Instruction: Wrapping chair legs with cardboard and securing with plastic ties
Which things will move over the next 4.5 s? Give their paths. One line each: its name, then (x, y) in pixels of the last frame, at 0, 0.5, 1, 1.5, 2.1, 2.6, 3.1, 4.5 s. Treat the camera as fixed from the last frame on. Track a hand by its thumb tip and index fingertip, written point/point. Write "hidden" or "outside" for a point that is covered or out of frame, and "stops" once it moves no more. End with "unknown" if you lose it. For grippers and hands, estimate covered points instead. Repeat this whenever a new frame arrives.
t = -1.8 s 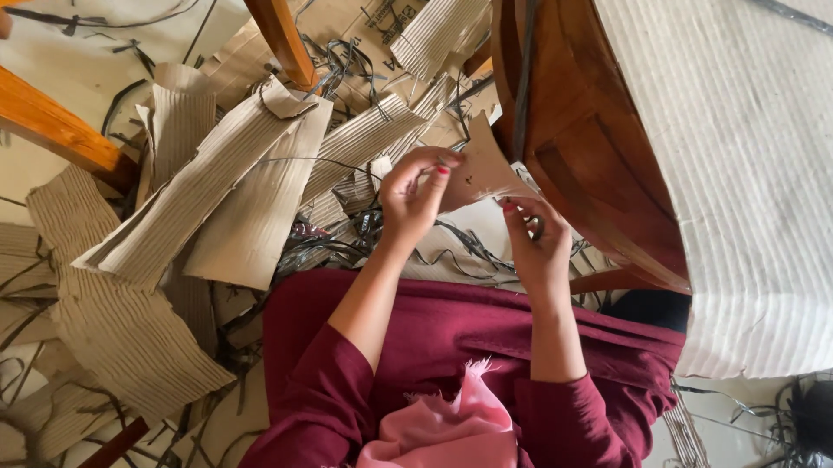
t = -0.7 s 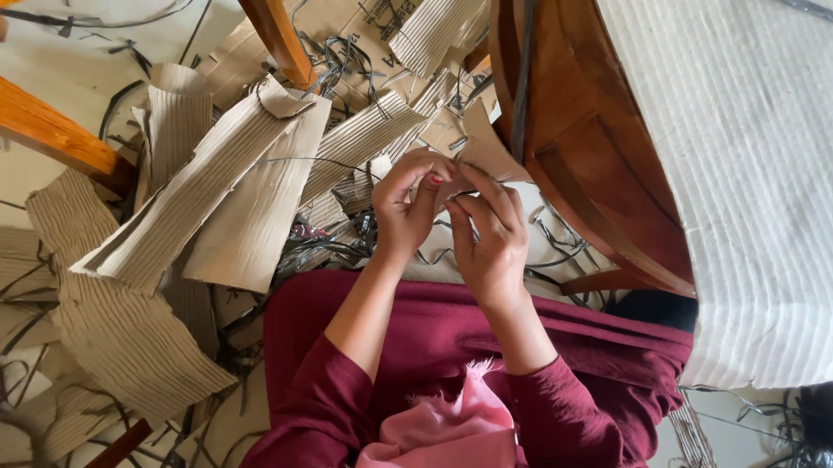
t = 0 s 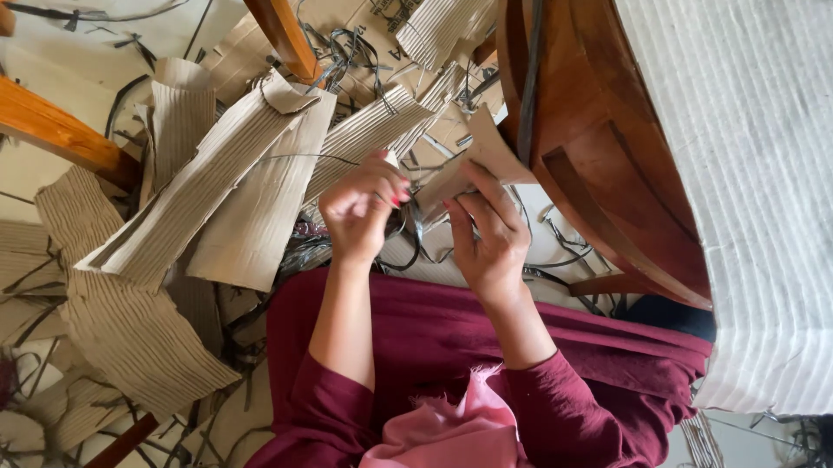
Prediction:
dark grey plastic tie: (411, 205) (464, 192) (481, 218) (467, 205) (469, 182) (462, 163) (467, 174) (484, 184)
left hand: (391, 184)/(394, 209) (447, 178)/(466, 173) (482, 185)/(488, 190) (483, 216)/(484, 188) (482, 194)/(483, 196) (464, 193)/(464, 187) (459, 193)/(458, 207) (433, 156)/(429, 168)
right hand: (451, 198)/(456, 207) (462, 201)/(455, 210) (474, 229)/(476, 239) (464, 207)/(469, 213) (491, 197)/(485, 197) (495, 181)/(472, 179) (494, 189)/(477, 192) (504, 194)/(503, 203)

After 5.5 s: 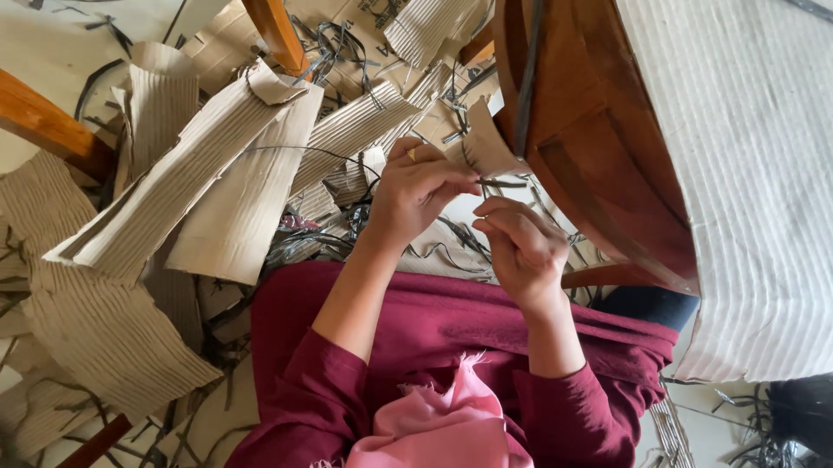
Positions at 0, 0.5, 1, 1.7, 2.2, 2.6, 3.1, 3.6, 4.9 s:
dark grey plastic tie: (483, 182) (478, 186) (471, 177) (476, 185) (475, 182) (475, 181) (475, 182) (466, 172) (466, 172)
left hand: (482, 180)/(478, 176) (477, 184)/(480, 181) (463, 172)/(464, 169) (465, 196)/(475, 177) (468, 189)/(446, 145) (467, 184)/(456, 144) (457, 168)/(443, 173) (393, 177)/(390, 157) (452, 247)/(453, 239)
right hand: (476, 212)/(482, 225) (484, 187)/(486, 189) (479, 191)/(481, 188) (496, 198)/(474, 198) (480, 192)/(472, 193) (485, 187)/(482, 187) (495, 191)/(490, 193) (482, 227)/(479, 222) (454, 255)/(451, 258)

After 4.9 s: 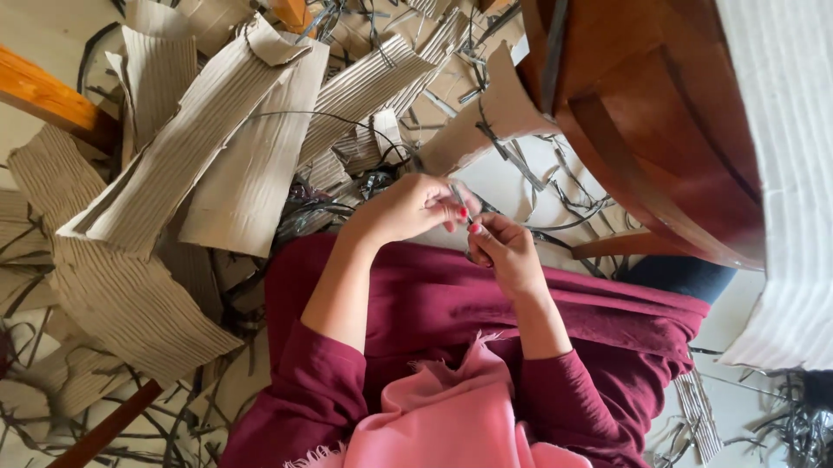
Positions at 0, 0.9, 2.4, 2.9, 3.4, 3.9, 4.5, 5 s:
dark grey plastic tie: (465, 211) (536, 188) (448, 191) (459, 196) (433, 172) (428, 181) (439, 170) (452, 184)
left hand: (473, 218)/(473, 210) (428, 148)/(427, 138) (428, 203)/(428, 198) (446, 201)/(456, 196) (436, 176)/(439, 158) (426, 155)/(414, 135) (445, 181)/(435, 198) (416, 166)/(426, 177)
right hand: (474, 226)/(471, 229) (551, 202)/(547, 201) (446, 206)/(448, 201) (442, 214)/(438, 203) (449, 190)/(445, 191) (442, 197)/(438, 197) (453, 192)/(444, 192) (470, 192)/(472, 190)

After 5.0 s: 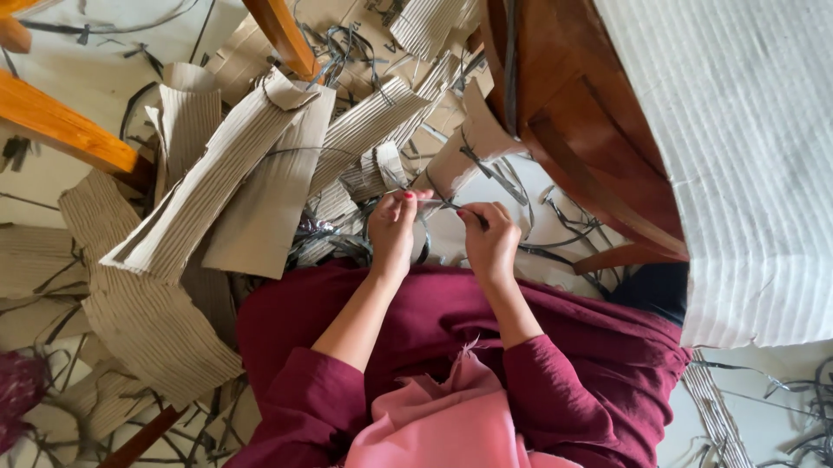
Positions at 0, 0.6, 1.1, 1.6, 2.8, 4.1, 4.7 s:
left hand: (411, 188)/(421, 198) (372, 172)/(383, 188) (441, 198)/(436, 193) (440, 204)/(437, 193) (448, 206)/(443, 197) (440, 210)/(438, 199) (435, 209)/(437, 198)
right hand: (464, 210)/(465, 209) (470, 190)/(469, 191) (471, 185)/(473, 185) (475, 198)/(474, 199) (445, 219)/(448, 219) (448, 200)/(452, 197) (451, 201)/(449, 195)

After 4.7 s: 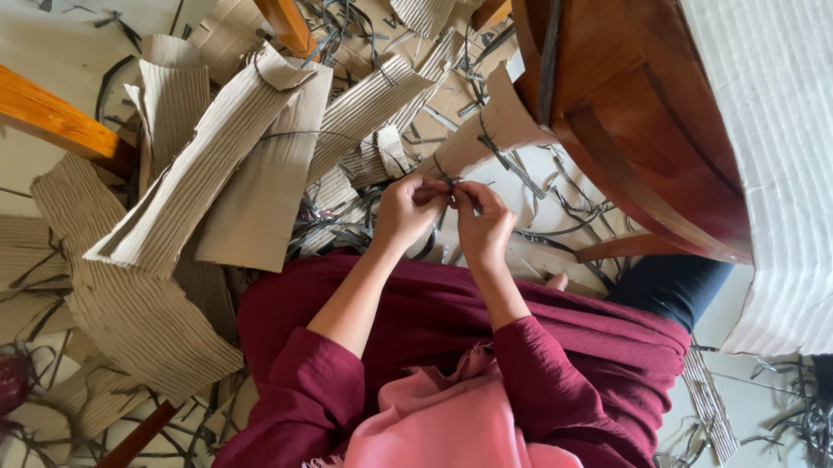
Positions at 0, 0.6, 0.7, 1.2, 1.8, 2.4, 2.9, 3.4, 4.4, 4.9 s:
dark grey plastic tie: hidden hidden hidden hidden hidden hidden hidden (432, 246) (448, 227) (493, 214)
left hand: (445, 198)/(447, 187) (453, 197)/(447, 187) (452, 197)/(449, 188) (444, 192)/(441, 186) (437, 177)/(423, 175) (379, 173)/(372, 165) (402, 230)/(402, 226) (421, 245)/(408, 230) (431, 201)/(422, 223) (437, 240)/(439, 218)
right hand: (461, 190)/(460, 184) (463, 192)/(455, 186) (463, 190)/(462, 185) (455, 198)/(448, 212) (477, 195)/(471, 207) (443, 228)/(438, 232) (472, 238)/(469, 232) (432, 263)/(440, 263) (469, 246)/(468, 241) (516, 235)/(519, 230)

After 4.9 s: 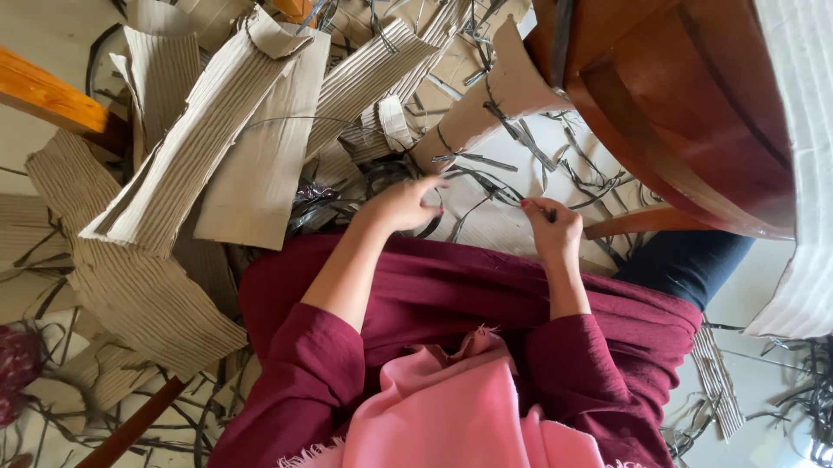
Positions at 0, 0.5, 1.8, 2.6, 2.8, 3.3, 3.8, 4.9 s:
dark grey plastic tie: (501, 186) (519, 164) (426, 183) (435, 192) (437, 187) (431, 179) (430, 168) (426, 169)
left hand: (442, 212)/(444, 190) (411, 171)/(400, 174) (415, 181)/(408, 176) (425, 196)/(441, 187) (429, 191)/(439, 190) (429, 178)/(427, 166) (423, 165)/(421, 153) (400, 159)/(409, 173)
right hand: (525, 207)/(528, 203) (524, 179)/(518, 177) (437, 184)/(436, 180) (430, 201)/(434, 202) (435, 195)/(435, 190) (434, 187)/(436, 187) (427, 183)/(421, 184) (457, 164)/(454, 164)

